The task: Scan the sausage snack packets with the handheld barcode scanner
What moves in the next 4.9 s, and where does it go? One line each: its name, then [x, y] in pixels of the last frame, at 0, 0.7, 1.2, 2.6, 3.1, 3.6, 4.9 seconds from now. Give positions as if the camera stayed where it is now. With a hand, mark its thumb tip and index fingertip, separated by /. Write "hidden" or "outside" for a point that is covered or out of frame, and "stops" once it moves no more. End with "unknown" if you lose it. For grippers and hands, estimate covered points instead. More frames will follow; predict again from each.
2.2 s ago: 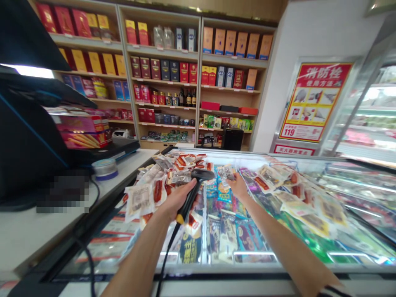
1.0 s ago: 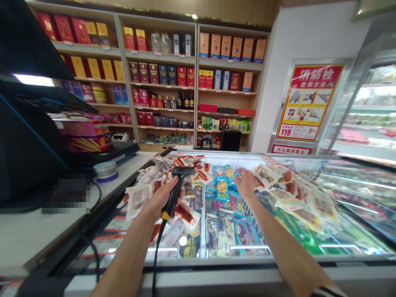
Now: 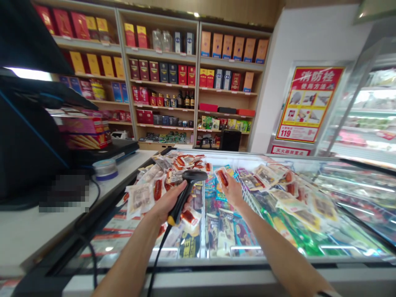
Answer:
black and yellow barcode scanner: [186, 190] [181, 188] [176, 190] [194, 212] [202, 214] [167, 210] [185, 215]
red sausage packet: [222, 177] [246, 180] [254, 187] [254, 187] [254, 187] hidden hidden
red sausage packet: [188, 217] [188, 217] [188, 217] [232, 189] [232, 190] [246, 183] hidden
left hand: [188, 183]/[192, 192] [182, 180]/[189, 189] [178, 182]/[184, 188] [197, 203]/[201, 213] [204, 204]/[209, 217] [169, 200]/[177, 205] [188, 205]/[193, 214]
right hand: [223, 183]/[225, 173] [248, 183]/[249, 180] [221, 189]/[224, 186] [231, 192]/[232, 182] [231, 192]/[233, 182] [243, 187]/[244, 181] [235, 196]/[240, 182]

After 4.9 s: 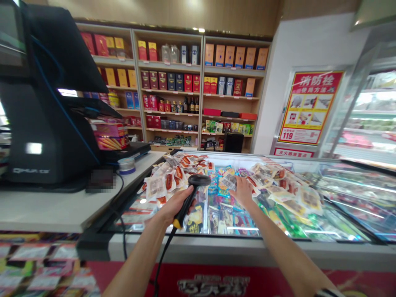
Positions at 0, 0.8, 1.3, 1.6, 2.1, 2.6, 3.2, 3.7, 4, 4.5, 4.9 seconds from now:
black and yellow barcode scanner: [191, 195] [174, 197] [194, 196] [193, 195] [159, 194] [162, 193] [191, 195] [198, 195] [203, 194] [176, 191] [175, 194]
clear snack packet with brown filling: [229, 180] [204, 182] [222, 179] [233, 186] hidden hidden hidden hidden hidden hidden hidden
red sausage packet: hidden hidden hidden hidden hidden [190, 198] [228, 184] [231, 183] [233, 184] [241, 178] [252, 190]
left hand: [193, 187]/[197, 196] [175, 189]/[181, 196] [195, 190]/[198, 199] [195, 188]/[200, 195] [160, 187]/[165, 195] [164, 187]/[170, 192] [193, 188]/[196, 198] [200, 188]/[202, 199] [203, 186]/[206, 195] [178, 183]/[180, 191] [177, 186]/[180, 193]
right hand: [233, 189]/[236, 177] [207, 190]/[208, 177] [225, 187]/[226, 175] [233, 190]/[235, 180] [215, 191]/[218, 180] [189, 202]/[189, 195] [228, 186]/[227, 179] [231, 187]/[230, 178] [232, 186]/[232, 178] [232, 182]/[234, 180] [210, 184]/[209, 180]

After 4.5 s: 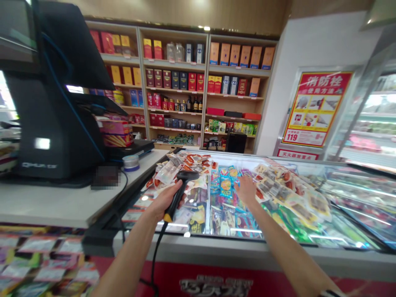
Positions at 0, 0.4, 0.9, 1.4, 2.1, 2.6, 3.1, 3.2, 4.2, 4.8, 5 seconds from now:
black and yellow barcode scanner: [180, 190] [179, 193] [178, 191] [188, 192] [196, 194] [206, 195] [198, 190] [186, 188] [182, 192] [200, 193] [203, 193]
red sausage packet: [245, 179] [256, 191] [256, 191] [256, 191] [256, 191] [256, 191] hidden hidden hidden hidden hidden
white snack packet: hidden [199, 183] [197, 184] [218, 191] [224, 191] [232, 190] [243, 188] [252, 187] [254, 184] stops
red sausage packet: hidden hidden hidden hidden hidden hidden hidden hidden [217, 184] [228, 182] [228, 182]
left hand: [182, 182]/[184, 190] [182, 185]/[185, 192] [181, 182]/[182, 192] [190, 184]/[192, 194] [198, 187]/[202, 196] [205, 184]/[212, 194] [198, 181]/[204, 190] [187, 180]/[192, 188] [184, 183]/[187, 192] [201, 183]/[205, 194] [205, 183]/[209, 193]
right hand: [236, 183]/[237, 180] [213, 183]/[212, 180] [213, 185]/[212, 180] [219, 191]/[222, 181] [225, 193]/[225, 182] [231, 192]/[233, 181] [244, 190]/[246, 180] [253, 189]/[255, 179] [216, 187]/[218, 180] [227, 186]/[229, 178] [227, 186]/[230, 178]

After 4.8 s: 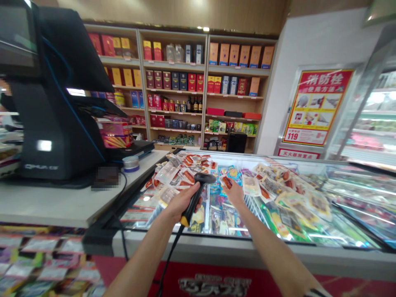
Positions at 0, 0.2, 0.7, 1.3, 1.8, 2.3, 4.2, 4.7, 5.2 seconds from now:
black and yellow barcode scanner: [197, 193] [201, 193] [182, 186] [156, 194] [164, 197] [198, 199] [171, 195] [178, 193] [182, 194]
red sausage packet: [226, 182] [227, 182] [241, 186] [263, 193] stops
white snack packet: hidden hidden hidden [188, 190] [198, 183] [223, 181] [247, 184] stops
red sausage packet: hidden hidden hidden hidden [181, 193] [181, 193] [181, 193] [192, 196] [224, 181]
left hand: [199, 183]/[202, 194] [202, 183]/[206, 193] [184, 179]/[187, 187] [158, 186]/[164, 192] [167, 188]/[170, 198] [200, 190]/[205, 200] [173, 186]/[178, 192] [179, 184]/[183, 192] [184, 185]/[188, 194]
right hand: [225, 186]/[228, 178] [226, 186]/[228, 178] [241, 187]/[243, 183] [194, 189]/[196, 186] [209, 183]/[207, 184] [233, 180]/[230, 181] [199, 195]/[197, 190] [194, 201]/[196, 193] [228, 188]/[229, 180]

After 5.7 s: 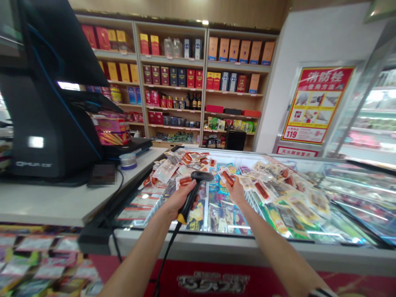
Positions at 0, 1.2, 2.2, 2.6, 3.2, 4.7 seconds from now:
black and yellow barcode scanner: [194, 191] [183, 188] [170, 190] [183, 190] [197, 192] [193, 193]
red sausage packet: [228, 178] [248, 182] [248, 183] [248, 183] hidden hidden
red sausage packet: hidden hidden [201, 186] [210, 189] [229, 177] [225, 181]
left hand: [196, 181]/[201, 190] [185, 179]/[188, 188] [172, 181]/[177, 189] [185, 181]/[190, 188] [199, 183]/[203, 193] [195, 182]/[200, 191]
right hand: [228, 182]/[231, 176] [251, 186]/[253, 184] [201, 192]/[205, 187] [211, 191]/[216, 189] [229, 180]/[233, 178] [226, 185]/[230, 183]

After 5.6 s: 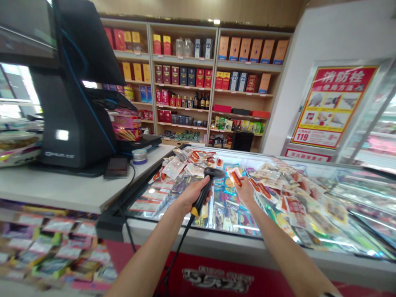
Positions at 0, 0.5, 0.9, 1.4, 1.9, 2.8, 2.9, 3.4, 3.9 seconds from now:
black and yellow barcode scanner: [206, 186] [197, 182] [185, 182] [181, 183] [189, 184] [204, 183] [205, 184] [204, 182] [185, 179]
red sausage packet: [236, 177] [251, 180] [253, 178] [250, 183] hidden hidden hidden hidden hidden
pale yellow-white snack packet: hidden hidden hidden [204, 173] [213, 176] [231, 181] [232, 181] [239, 179] [243, 171]
left hand: [208, 177]/[212, 186] [199, 174]/[202, 183] [186, 173]/[189, 181] [183, 175]/[186, 183] [191, 175]/[194, 185] [206, 174]/[209, 184] [207, 175]/[210, 185] [205, 173]/[210, 182] [187, 171]/[190, 179]
right hand: [237, 182]/[240, 180] [251, 185]/[256, 185] [254, 177]/[258, 176] [208, 173]/[210, 176] unknown

